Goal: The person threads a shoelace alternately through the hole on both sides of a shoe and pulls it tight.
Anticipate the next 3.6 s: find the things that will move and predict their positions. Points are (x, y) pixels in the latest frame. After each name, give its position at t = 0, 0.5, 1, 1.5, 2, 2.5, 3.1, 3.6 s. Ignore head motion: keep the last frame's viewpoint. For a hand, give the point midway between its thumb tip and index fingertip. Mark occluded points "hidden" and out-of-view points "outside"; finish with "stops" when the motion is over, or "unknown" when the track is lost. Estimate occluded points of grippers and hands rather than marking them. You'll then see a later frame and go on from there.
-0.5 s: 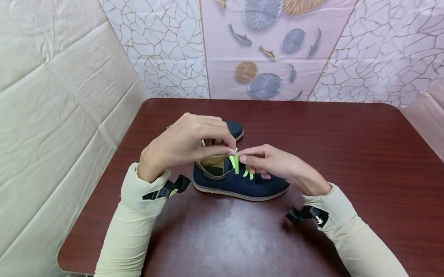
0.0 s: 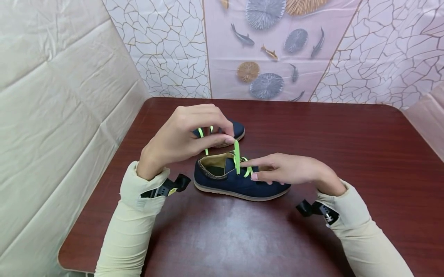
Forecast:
navy shoe with green laces: (240, 180) (240, 180) (240, 180) (240, 182) (243, 179) (249, 172) (250, 171) hidden
navy shoe with green laces: (209, 133) (209, 133) (209, 133) (209, 133) (209, 133) (206, 137) (219, 132) hidden
neon green shoelace: (237, 158) (235, 156) (234, 186) (247, 192) stops
left hand: (236, 141) (230, 138) (214, 175) (208, 176) (207, 140) (193, 145) (206, 136) unknown
right hand: (249, 172) (252, 171) (254, 178) (265, 184) (269, 179) (273, 174) (272, 172) unknown

